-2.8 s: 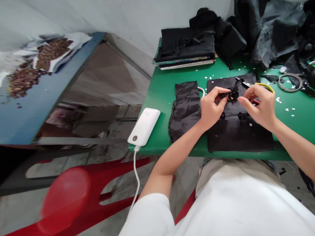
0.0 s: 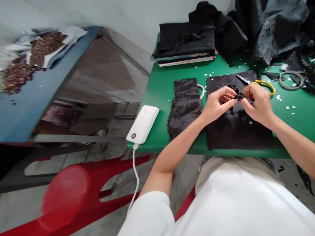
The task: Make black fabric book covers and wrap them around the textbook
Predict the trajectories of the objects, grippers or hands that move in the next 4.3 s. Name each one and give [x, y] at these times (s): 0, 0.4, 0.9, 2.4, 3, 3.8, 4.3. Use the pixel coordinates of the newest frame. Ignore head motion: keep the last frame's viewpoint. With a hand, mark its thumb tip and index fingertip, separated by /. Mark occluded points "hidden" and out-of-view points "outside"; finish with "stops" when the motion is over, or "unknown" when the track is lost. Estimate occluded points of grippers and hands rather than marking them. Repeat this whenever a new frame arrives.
small black fabric strip: [238, 97] [239, 94] [237, 95] [232, 99] [235, 97] stops
left hand: [240, 101]/[235, 97] [240, 100]/[234, 96] [236, 93]/[233, 95] [235, 90]/[229, 96] [235, 93]/[234, 95] [239, 96]/[233, 98] [239, 95]/[232, 97]
right hand: [241, 97]/[244, 100] [245, 93]/[244, 97] [239, 95]/[244, 101] [234, 101]/[237, 108] [239, 94]/[236, 90] [234, 96]/[240, 104] [235, 101]/[239, 107]

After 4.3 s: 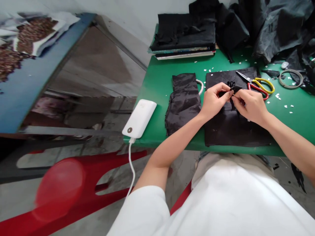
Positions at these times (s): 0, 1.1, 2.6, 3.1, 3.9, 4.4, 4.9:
small black fabric strip: [235, 92] [237, 90] [253, 93] [254, 89] [255, 97] [260, 91] [258, 97]
white tape roll: [200, 86] [200, 86] [209, 67] [228, 77] [230, 89] [234, 81] [235, 87]
left hand: [238, 92]/[231, 94] [229, 83]/[227, 83] [211, 68]/[212, 60] [223, 96]/[223, 88] [223, 95]/[228, 98] [218, 90]/[217, 97] [228, 96]/[234, 100]
right hand: [234, 98]/[238, 104] [239, 88]/[242, 94] [246, 95]/[242, 98] [246, 90]/[241, 87] [242, 92]/[238, 91] [248, 84]/[243, 82] [243, 91]/[240, 85]

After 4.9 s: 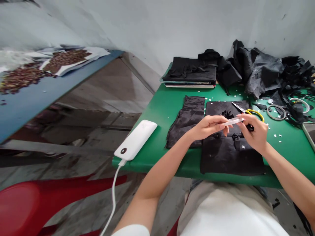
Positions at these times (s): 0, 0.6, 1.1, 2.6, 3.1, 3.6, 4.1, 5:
small black fabric strip: [250, 128] [252, 124] [250, 126] [252, 119] [253, 118] [255, 117] [246, 123] hidden
white tape roll: [232, 123] [231, 120] [231, 120] [227, 122] [220, 117] [214, 113] [215, 115] [217, 115]
scissors with red and yellow handles: [249, 113] [249, 113] [249, 113] [249, 113] [247, 114] [248, 112] [240, 119] [238, 118]
left hand: [226, 127]/[231, 129] [219, 123]/[220, 133] [226, 125]/[230, 130] [227, 125]/[234, 117] [224, 116]/[224, 109] [218, 110]/[217, 101] [220, 112]/[219, 103] [224, 117]/[225, 110]
right hand: [238, 122]/[236, 117] [242, 117]/[239, 115] [238, 120]/[237, 117] [241, 115]/[239, 116] [251, 121]/[252, 119] [241, 114]/[250, 118] [233, 123]/[241, 119] [234, 122]/[242, 115]

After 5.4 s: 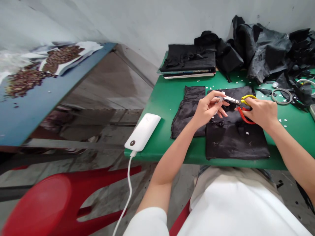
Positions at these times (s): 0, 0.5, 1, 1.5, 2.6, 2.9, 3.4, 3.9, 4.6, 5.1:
small black fabric strip: hidden hidden hidden [252, 108] [236, 103] [234, 108] [237, 108] [234, 111] stops
white tape roll: [217, 100] [217, 101] [203, 98] [203, 105] stops
scissors with red and yellow handles: [240, 104] [241, 105] [251, 101] [253, 103] stops
left hand: [225, 102]/[224, 98] [226, 103]/[224, 101] [206, 103]/[213, 93] [218, 102]/[220, 93] [232, 109]/[223, 104] [230, 112]/[233, 108] [231, 108]/[232, 107] [234, 108]/[233, 104] [236, 112]/[227, 106] [237, 114]/[224, 108]
right hand: [237, 108]/[248, 106] [237, 107]/[249, 110] [250, 103]/[257, 100] [249, 92]/[245, 98] [238, 108]/[240, 97] [234, 106]/[238, 113] [234, 111]/[236, 109] [236, 113]/[236, 115] [234, 113]/[236, 117] [233, 114]/[236, 118]

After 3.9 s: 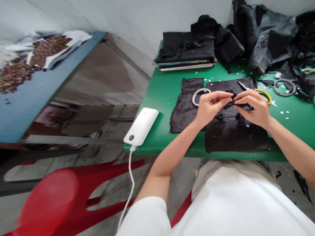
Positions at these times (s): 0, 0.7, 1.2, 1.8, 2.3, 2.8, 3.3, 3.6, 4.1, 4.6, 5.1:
left hand: [234, 100]/[233, 96] [236, 104]/[227, 98] [238, 106]/[224, 100] [235, 107]/[220, 102] [236, 109]/[221, 103] [237, 111]/[226, 106] [238, 107]/[225, 102] [237, 107]/[228, 101] [238, 107]/[224, 100] stops
right hand: [236, 105]/[236, 107] [234, 106]/[236, 110] [233, 106]/[236, 111] [232, 110]/[236, 114] [232, 113]/[236, 120] [234, 113]/[236, 119] [236, 109]/[236, 113] [235, 107]/[237, 112] [235, 103]/[237, 105] [235, 103]/[237, 105] [235, 104]/[233, 105]

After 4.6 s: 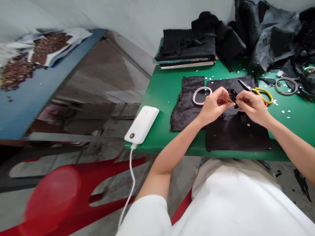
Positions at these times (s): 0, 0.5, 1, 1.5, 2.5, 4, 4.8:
left hand: [240, 105]/[226, 101] [240, 104]/[224, 101] [233, 104]/[224, 102] [235, 105]/[223, 101] [236, 108]/[230, 101] [239, 102]/[230, 103] [240, 101]/[230, 103]
right hand: [236, 102]/[238, 104] [235, 103]/[233, 104] [235, 105]/[231, 107] [235, 105]/[236, 113] [239, 103]/[242, 108] [233, 100]/[235, 104] [234, 101]/[236, 102]

